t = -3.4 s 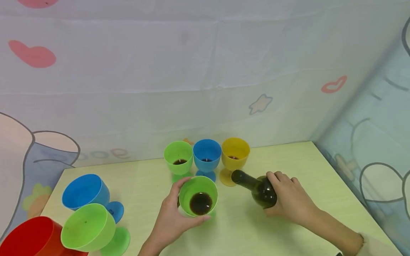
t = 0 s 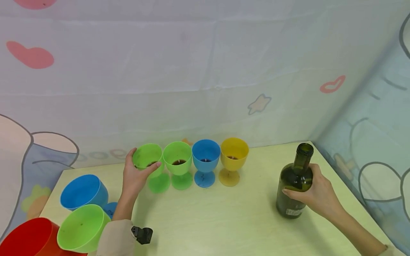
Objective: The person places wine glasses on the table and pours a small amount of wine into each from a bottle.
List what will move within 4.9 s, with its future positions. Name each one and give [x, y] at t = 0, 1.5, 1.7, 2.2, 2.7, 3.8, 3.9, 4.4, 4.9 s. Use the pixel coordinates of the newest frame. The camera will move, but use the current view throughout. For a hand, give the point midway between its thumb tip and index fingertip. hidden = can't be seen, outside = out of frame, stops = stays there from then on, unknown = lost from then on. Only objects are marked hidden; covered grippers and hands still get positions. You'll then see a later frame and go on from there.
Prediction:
green plastic goblet: [86, 230] [86, 230] [86, 230] [94, 230] [94, 230] [95, 230] [95, 231] [100, 229] [120, 219]
left hand: [149, 153] [142, 175] [134, 184] [99, 206] [90, 215] [90, 216] [91, 216] [96, 214] [115, 203]

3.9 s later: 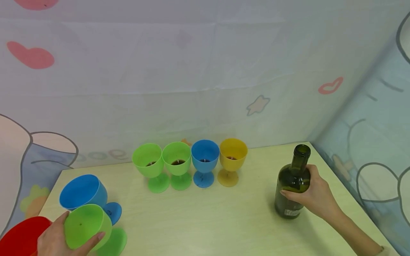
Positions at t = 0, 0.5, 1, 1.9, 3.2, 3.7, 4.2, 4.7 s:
dark green wine bottle: [293, 186] [291, 185] [290, 184] [284, 186] [273, 189] [272, 194] [278, 191] [283, 186]
green plastic goblet: [94, 230] [99, 229] [118, 218] [172, 206] [199, 198] [205, 201] [211, 203] [211, 203]
left hand: [90, 216] [95, 214] [114, 203] [173, 190] [200, 190] [206, 193] [210, 196] [211, 196]
right hand: [285, 176] [285, 175] [283, 175] [276, 177] [264, 184] [262, 189] [260, 191] [260, 186]

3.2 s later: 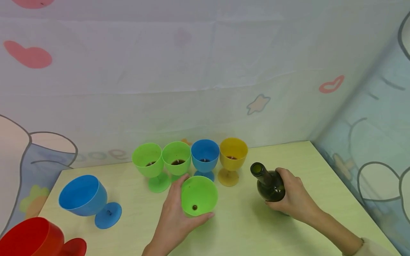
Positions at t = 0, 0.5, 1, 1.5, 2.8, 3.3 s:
dark green wine bottle: [274, 189] [273, 193] [279, 191] [284, 185] [295, 175] [297, 173]
green plastic goblet: [199, 198] [205, 201] [211, 203] stops
left hand: [200, 189] [206, 193] [210, 196] stops
right hand: [265, 184] [262, 188] [260, 190] [261, 186] [266, 173] [266, 173]

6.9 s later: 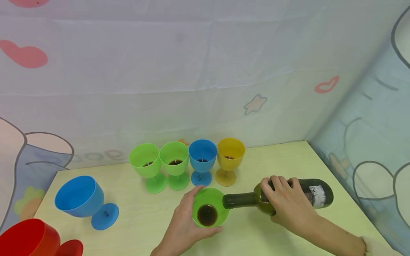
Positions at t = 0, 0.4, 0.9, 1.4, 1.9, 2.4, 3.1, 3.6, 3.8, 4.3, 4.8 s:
dark green wine bottle: [285, 196] [280, 197] [275, 188] [281, 184] stops
green plastic goblet: [210, 208] [203, 207] [191, 209] [181, 209] [171, 209] [156, 205] [126, 195] [119, 184] [116, 181] [117, 176] [117, 173]
blue plastic goblet: [86, 201] [86, 201] [86, 201] [86, 201] [86, 201] [86, 201] [86, 201] [86, 201] [75, 199] stops
left hand: [211, 200] [204, 199] [192, 199] [182, 199] [173, 198] [156, 191] [124, 181] [116, 170] [114, 167] [114, 162] [114, 159]
right hand: [263, 194] [261, 196] [266, 184] [273, 177] [276, 176] unknown

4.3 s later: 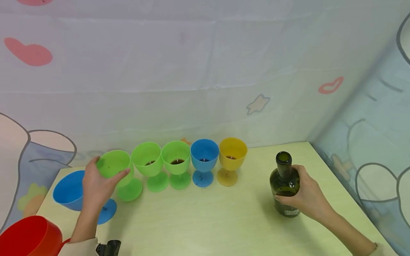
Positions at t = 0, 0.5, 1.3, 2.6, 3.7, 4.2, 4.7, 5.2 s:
left hand: [116, 161] [117, 157] [118, 156] [89, 165] [76, 180] [76, 180] [82, 181] unknown

